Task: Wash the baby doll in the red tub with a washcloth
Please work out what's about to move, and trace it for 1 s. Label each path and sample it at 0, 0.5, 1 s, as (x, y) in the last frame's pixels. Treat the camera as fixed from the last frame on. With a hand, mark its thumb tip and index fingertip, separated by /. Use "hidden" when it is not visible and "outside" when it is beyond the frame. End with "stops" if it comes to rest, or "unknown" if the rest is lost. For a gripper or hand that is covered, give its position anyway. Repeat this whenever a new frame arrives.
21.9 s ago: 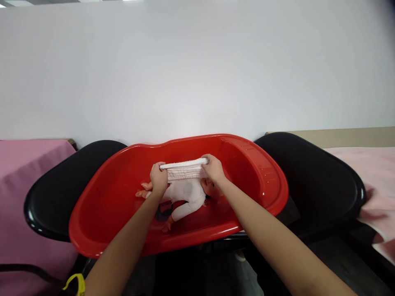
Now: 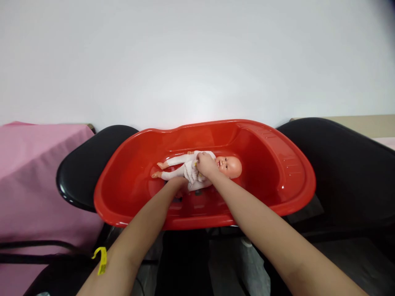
right hand: (201, 161)/(198, 160) (196, 176)/(195, 175) (205, 147)/(206, 152)

